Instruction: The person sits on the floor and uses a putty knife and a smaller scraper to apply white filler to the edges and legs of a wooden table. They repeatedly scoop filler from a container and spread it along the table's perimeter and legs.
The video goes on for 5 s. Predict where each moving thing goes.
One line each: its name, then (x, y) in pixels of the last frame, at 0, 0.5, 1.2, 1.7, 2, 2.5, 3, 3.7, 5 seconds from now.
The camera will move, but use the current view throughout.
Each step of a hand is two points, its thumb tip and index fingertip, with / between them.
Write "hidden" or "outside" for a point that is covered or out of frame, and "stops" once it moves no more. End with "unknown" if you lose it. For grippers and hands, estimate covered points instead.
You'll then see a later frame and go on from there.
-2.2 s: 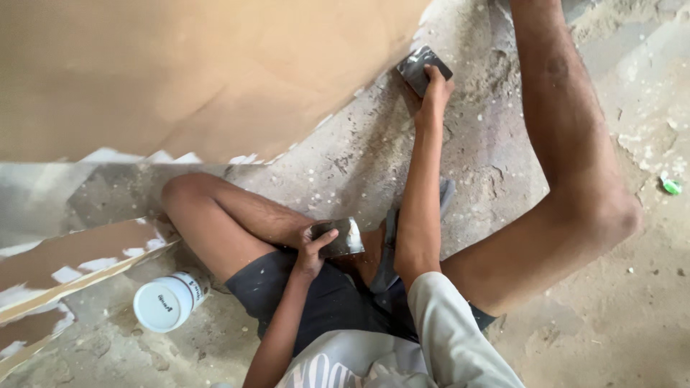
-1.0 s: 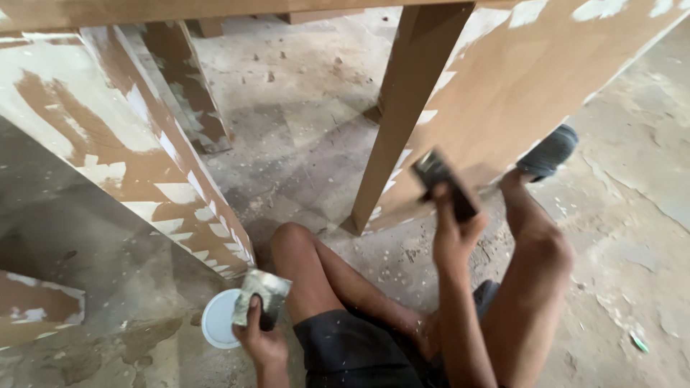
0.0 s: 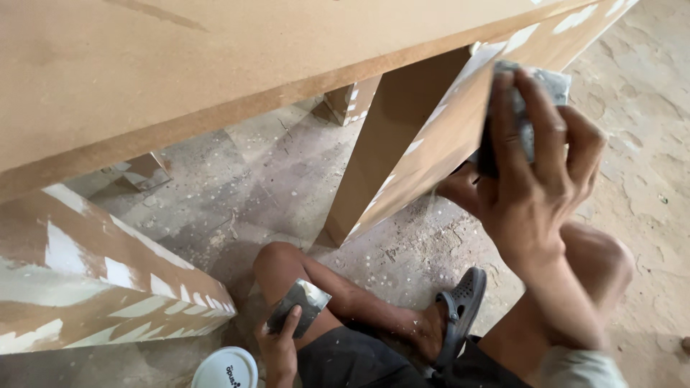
metal putty blade with a blob of white filler: (299, 307) (290, 306) (320, 303) (334, 296) (324, 294) (306, 300) (295, 306) (295, 311) (297, 301)
dark flat metal scraper: (523, 119) (468, 103) (461, 103) (453, 96) (438, 154) (459, 100) (441, 104) (434, 80) (358, 256)
left hand: (296, 309)/(296, 304) (288, 307)/(286, 303) (318, 304)/(319, 296) (333, 297)/(334, 291) (322, 295)/(321, 287) (303, 300)/(302, 296) (293, 309)/(294, 306) (293, 314)/(289, 303) (295, 306)/(283, 301)
right hand: (494, 119)/(499, 90) (439, 109)/(430, 73) (450, 112)/(434, 90) (423, 117)/(446, 65) (430, 164)/(429, 127) (414, 111)/(435, 68) (405, 120)/(443, 53) (424, 73)/(438, 55) (362, 264)/(360, 247)

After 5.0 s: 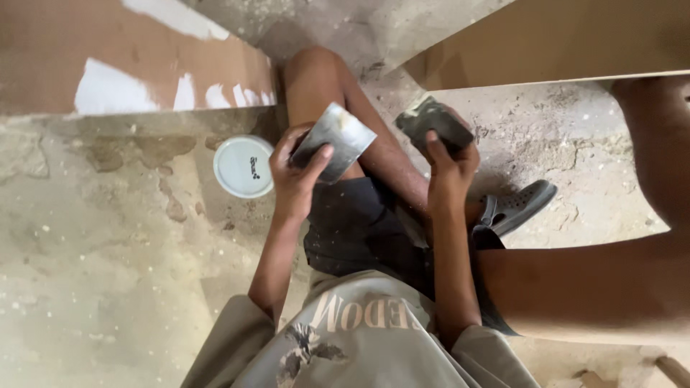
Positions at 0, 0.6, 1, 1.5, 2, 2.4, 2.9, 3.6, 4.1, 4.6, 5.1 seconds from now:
metal putty blade with a blob of white filler: (335, 142) (370, 163) (362, 161) (350, 150) (300, 162) (346, 167) (460, 235) (448, 242) (432, 257) (371, 187) (338, 194)
dark flat metal scraper: (433, 127) (430, 141) (398, 178) (394, 160) (388, 171) (384, 179) (436, 248) (446, 263) (428, 277) (396, 235) (378, 265)
white lidded filler tub: (245, 166) (245, 166) (245, 166) (245, 166) (245, 166) (245, 166) (245, 166) (217, 193) (212, 227) stops
left hand: (330, 147)/(321, 132) (361, 170)/(359, 147) (347, 164)/(351, 156) (279, 132)/(283, 127) (230, 151)/(237, 147) (222, 147)/(230, 141) (376, 130)/(377, 120) (247, 158)/(241, 152) (340, 204)/(368, 186) (355, 189)/(365, 183) (332, 194)/(348, 172)
right hand: (431, 139)/(444, 117) (430, 153)/(431, 137) (394, 187)/(389, 169) (371, 163)/(372, 164) (322, 166)/(323, 164) (373, 173)/(374, 168) (449, 260)/(460, 258) (438, 272)/(459, 264) (426, 280)/(431, 287) (371, 238)/(390, 226) (370, 271)/(373, 269)

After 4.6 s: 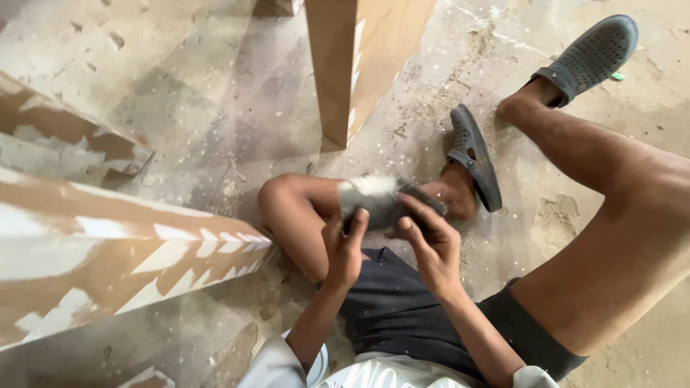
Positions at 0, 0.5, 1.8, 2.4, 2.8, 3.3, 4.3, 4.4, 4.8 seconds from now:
metal putty blade with a blob of white filler: (369, 202) (346, 216) (332, 196) (341, 199) (345, 199) (347, 198) stops
dark flat metal scraper: (415, 203) (409, 211) outside hidden hidden hidden outside outside outside
left hand: (361, 213)/(365, 205) (342, 218)/(337, 198) (325, 189)/(332, 186) (338, 191)/(345, 189) (338, 193)/(344, 196) (342, 194)/(347, 193) stops
right hand: (404, 223)/(405, 203) (413, 223)/(408, 215) outside outside outside outside outside outside outside

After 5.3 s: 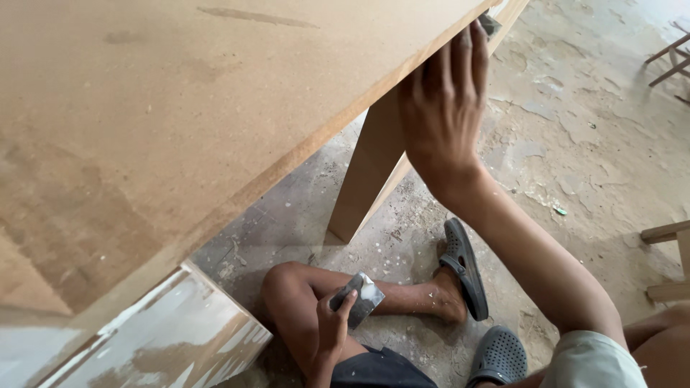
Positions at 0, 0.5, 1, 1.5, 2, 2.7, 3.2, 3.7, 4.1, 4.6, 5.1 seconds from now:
dark flat metal scraper: (469, 39) (401, 91) (366, 112) (383, 104) (429, 112) (418, 132) (396, 157) (349, 146) (357, 147) (411, 156) (407, 154)
right hand: (414, 60)/(421, 26) (380, 106)/(381, 69) (348, 122)/(355, 100) (349, 119)/(351, 97) (414, 131)/(409, 98) (413, 132)/(408, 100) (387, 173)/(379, 140) (338, 159)/(337, 135) (344, 153)/(349, 120) (399, 166)/(395, 135) (398, 157)/(401, 127)

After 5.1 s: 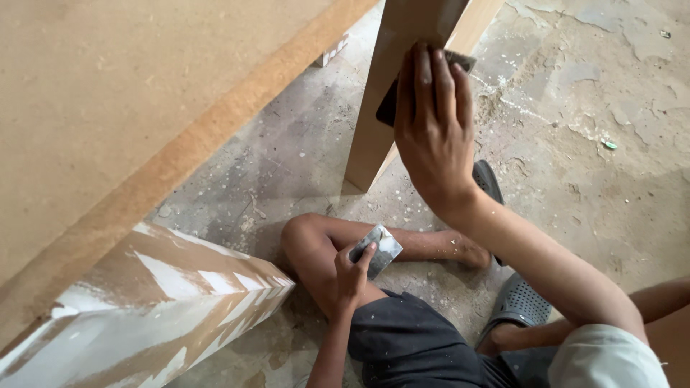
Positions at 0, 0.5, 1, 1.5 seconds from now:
dark flat metal scraper: (425, 89) (383, 105) (375, 102) (391, 129)
right hand: (414, 93)/(417, 55) (362, 124)/(360, 90) (353, 117)/(356, 86) (386, 139)/(380, 106)

